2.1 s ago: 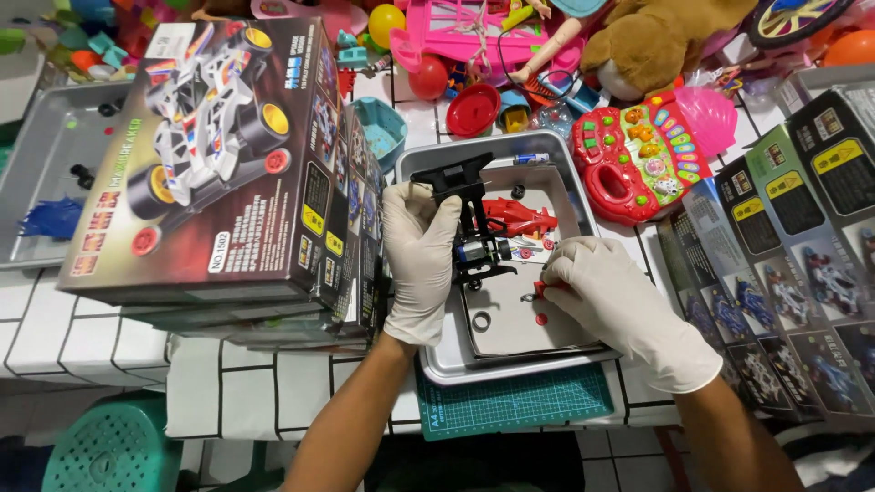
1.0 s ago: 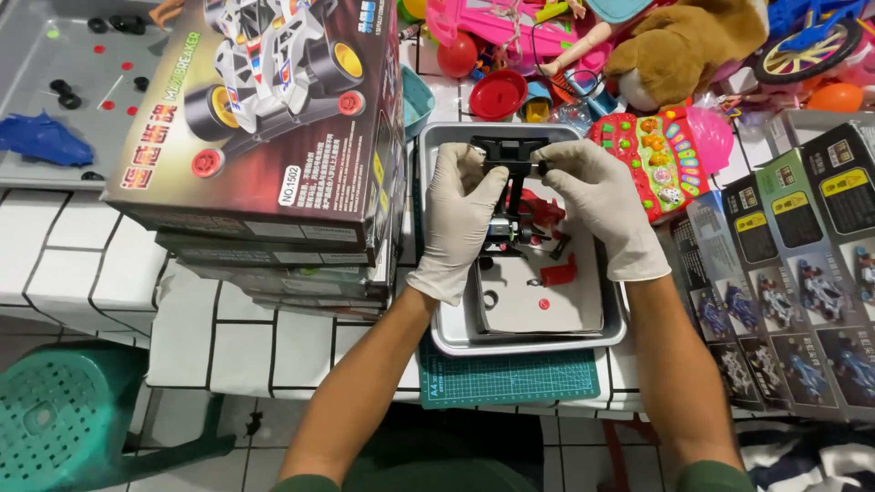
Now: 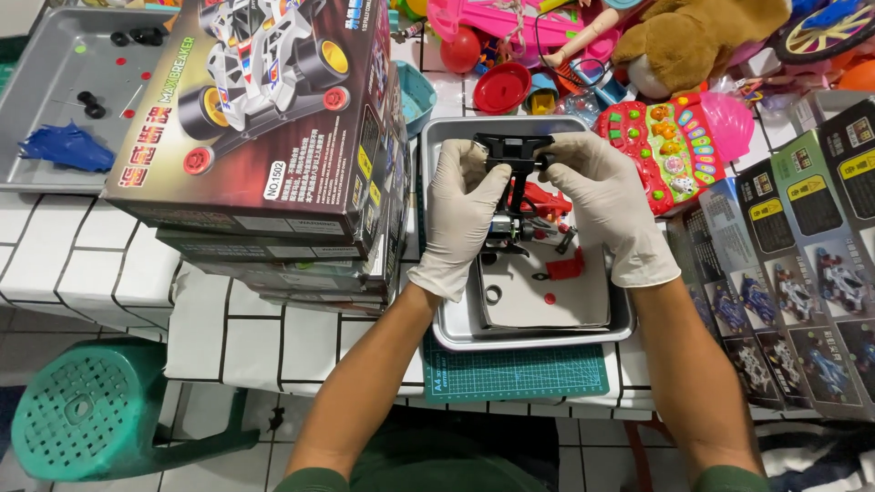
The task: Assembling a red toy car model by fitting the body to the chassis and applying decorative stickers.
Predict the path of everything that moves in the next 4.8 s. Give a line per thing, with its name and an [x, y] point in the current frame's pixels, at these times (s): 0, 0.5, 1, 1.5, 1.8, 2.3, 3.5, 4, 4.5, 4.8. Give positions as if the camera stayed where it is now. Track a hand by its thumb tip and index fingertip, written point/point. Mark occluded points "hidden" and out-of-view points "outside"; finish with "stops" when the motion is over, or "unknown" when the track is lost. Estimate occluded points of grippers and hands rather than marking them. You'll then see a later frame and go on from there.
black toy car chassis: [511, 190] [511, 189] [511, 188] [513, 189] [512, 189] [509, 187] [484, 174] [476, 174] stops
black rubber tire ring: [492, 294] [492, 294] [492, 294] [492, 294] [492, 294] [492, 294] [492, 294] [492, 296] [531, 264] [555, 244]
small black wheel: [543, 163] [542, 164] [542, 163] [545, 163] [544, 165] [541, 164] [518, 144] [505, 135] stops
left hand: [504, 165]/[481, 160] [505, 164]/[483, 157] [505, 165]/[482, 158] [506, 160]/[484, 154] [506, 162]/[484, 156] [506, 160]/[477, 149] [473, 146]/[449, 141] [461, 144]/[436, 142] stops
right hand: [538, 168]/[546, 141] [536, 168]/[543, 143] [541, 168]/[547, 141] [543, 164]/[551, 141] [542, 162]/[547, 143] [540, 165]/[544, 144] [535, 180]/[537, 153] [488, 307]/[484, 294] [492, 305]/[492, 303] [553, 260]/[554, 238]

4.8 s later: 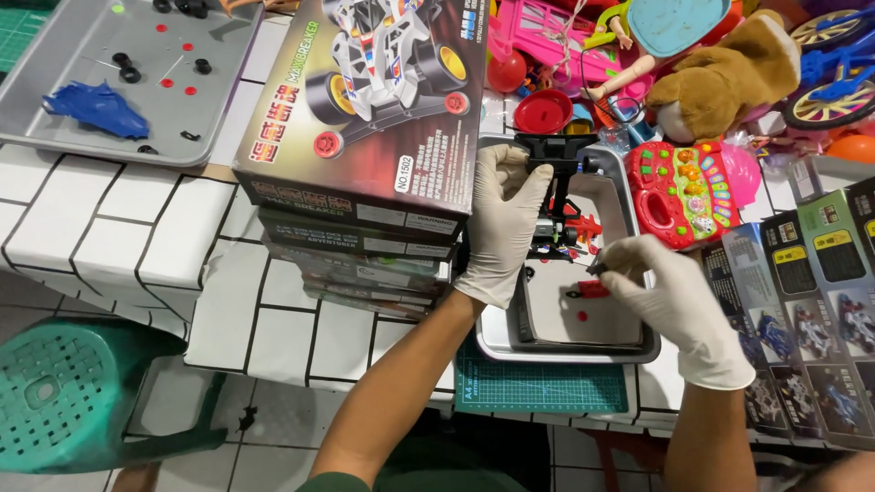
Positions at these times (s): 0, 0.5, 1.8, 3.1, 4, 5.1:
black toy car chassis: [555, 194] [566, 200] [571, 201] [586, 201] [577, 217] [583, 219]
black rubber tire ring: [596, 268] [596, 177] [602, 164] [613, 164] hidden hidden
left hand: [545, 168]/[524, 161] [559, 175]/[537, 163] [560, 179]/[538, 174] [566, 181]/[555, 179] [563, 182]/[553, 181] [576, 183]/[564, 181]
right hand: [604, 283]/[605, 262] [603, 208]/[609, 173] [585, 173]/[614, 146] [610, 173]/[630, 145] [608, 197]/[623, 170] [614, 195]/[623, 175]

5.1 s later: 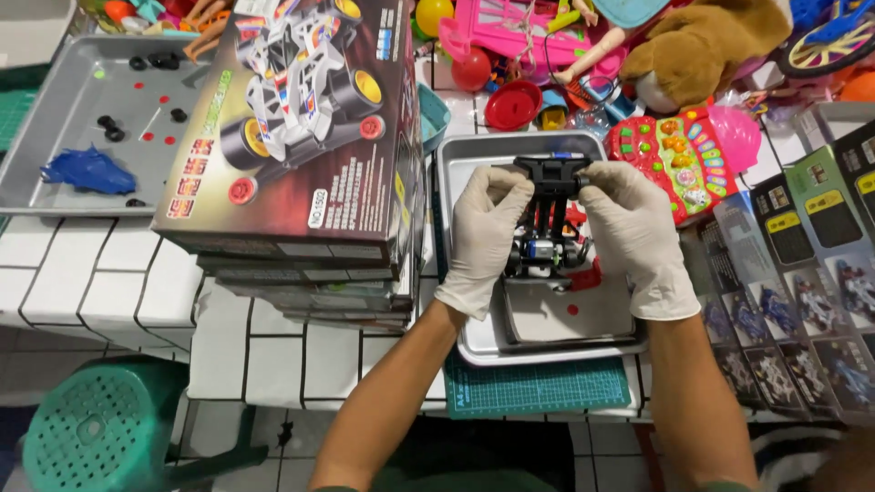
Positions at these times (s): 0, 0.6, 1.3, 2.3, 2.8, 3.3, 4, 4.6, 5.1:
black toy car chassis: [548, 215] [543, 185] [585, 216] [526, 173] [529, 174] [538, 180] stops
small black wheel: [509, 298] [509, 298] [509, 298] [525, 285] [567, 240] [583, 243] [576, 240] stops
left hand: [533, 179]/[521, 179] [508, 188]/[477, 137] [569, 232]/[560, 191] [532, 196]/[514, 167] [532, 196]/[520, 165] [538, 202]/[530, 167] [538, 200]/[532, 169] stops
right hand: [578, 185]/[586, 163] [575, 213]/[586, 163] [611, 163]/[592, 140] [522, 279]/[512, 264] [557, 233]/[550, 202] [562, 230]/[556, 203] [562, 231]/[559, 204] [565, 224]/[557, 199] [567, 223]/[561, 201]

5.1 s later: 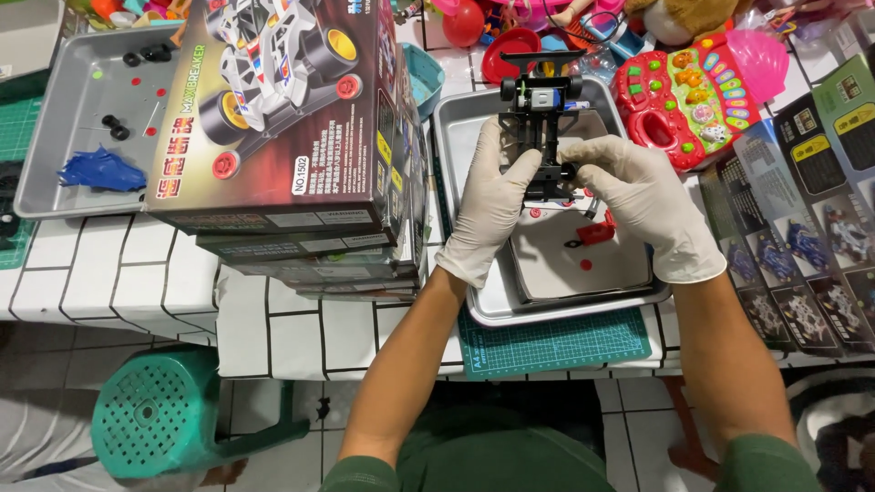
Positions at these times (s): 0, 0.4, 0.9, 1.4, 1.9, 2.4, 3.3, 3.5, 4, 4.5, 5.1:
black toy car chassis: [541, 126] [537, 126] [542, 126] [540, 124] [493, 107] [506, 108] [526, 114] [526, 114] [526, 111] [531, 116] [533, 119]
small black wheel: [569, 171] [567, 173] [569, 172] [564, 170] [536, 144] [547, 147] [567, 152] [569, 152] [569, 152] [570, 157] [567, 161]
left hand: [542, 148]/[533, 116] [538, 149]/[528, 115] [539, 148]/[530, 117] [536, 146]/[527, 115] [508, 132]/[481, 95] [514, 139]/[485, 101] [528, 156]/[505, 100] [526, 157]/[502, 102] [537, 164]/[494, 96] [536, 170]/[504, 103] [547, 171]/[513, 100]
right hand: [572, 170]/[564, 147] [572, 176]/[565, 151] [577, 175]/[568, 149] [557, 175]/[557, 151] [534, 203]/[531, 187] [511, 216]/[514, 204] [545, 172]/[557, 132] [549, 171]/[560, 129] [562, 160]/[564, 126] [555, 170]/[558, 139] [555, 167]/[564, 135]

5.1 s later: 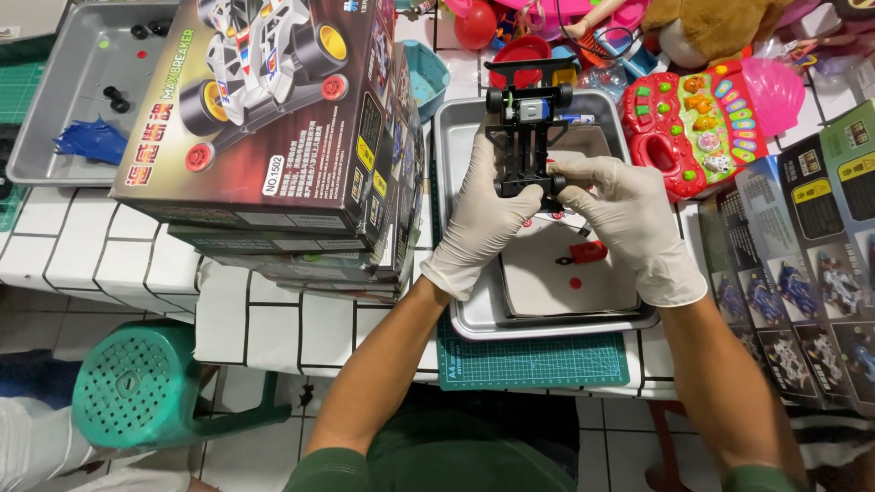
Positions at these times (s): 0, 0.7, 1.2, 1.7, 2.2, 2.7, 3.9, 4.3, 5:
black toy car chassis: [528, 135] [534, 135] [519, 146] [525, 149] [491, 136] [502, 129] [517, 131] stops
small black plastic clip: [585, 228] [585, 228] [585, 228] [585, 228] [585, 228] [573, 214] [502, 149] [520, 137] [528, 144]
left hand: [538, 190]/[510, 113] [535, 162]/[527, 117] [503, 148]/[509, 143] [524, 147]/[528, 132] [482, 139]/[484, 131] [504, 162]/[500, 115] [513, 166]/[511, 108] [512, 155]/[507, 113] [515, 149]/[503, 105]
right hand: [545, 187]/[557, 155] [554, 185]/[554, 155] [557, 190]/[560, 133] [555, 198]/[555, 146] [572, 190]/[574, 172] [586, 222]/[584, 214] [522, 153]/[516, 140] [539, 138]/[541, 123] [538, 143]/[547, 128]

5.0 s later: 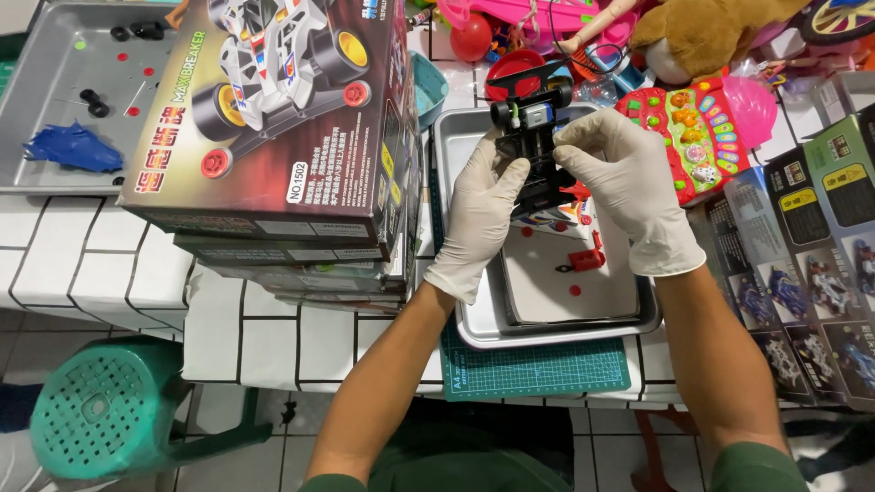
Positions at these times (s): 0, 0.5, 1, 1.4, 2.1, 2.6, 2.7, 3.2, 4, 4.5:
black toy car chassis: [533, 141] [533, 142] [535, 145] [532, 145] [530, 146] [526, 146] [516, 136] [566, 146] [519, 163] [511, 160]
left hand: [528, 158]/[516, 115] [531, 160]/[520, 114] [526, 158]/[524, 123] [529, 167]/[525, 120] [525, 163]/[519, 126] [520, 152]/[516, 131] [517, 166]/[516, 151] [469, 147]/[518, 128] [515, 152]/[496, 126] [504, 157]/[485, 126]
right hand: [550, 152]/[559, 138] [562, 139]/[573, 127] [547, 151]/[566, 137] [544, 153]/[552, 138] [573, 129]/[586, 114] [556, 143]/[566, 96] [557, 151]/[564, 101] [607, 123]/[607, 77] [554, 180]/[551, 149] [551, 189]/[543, 141]

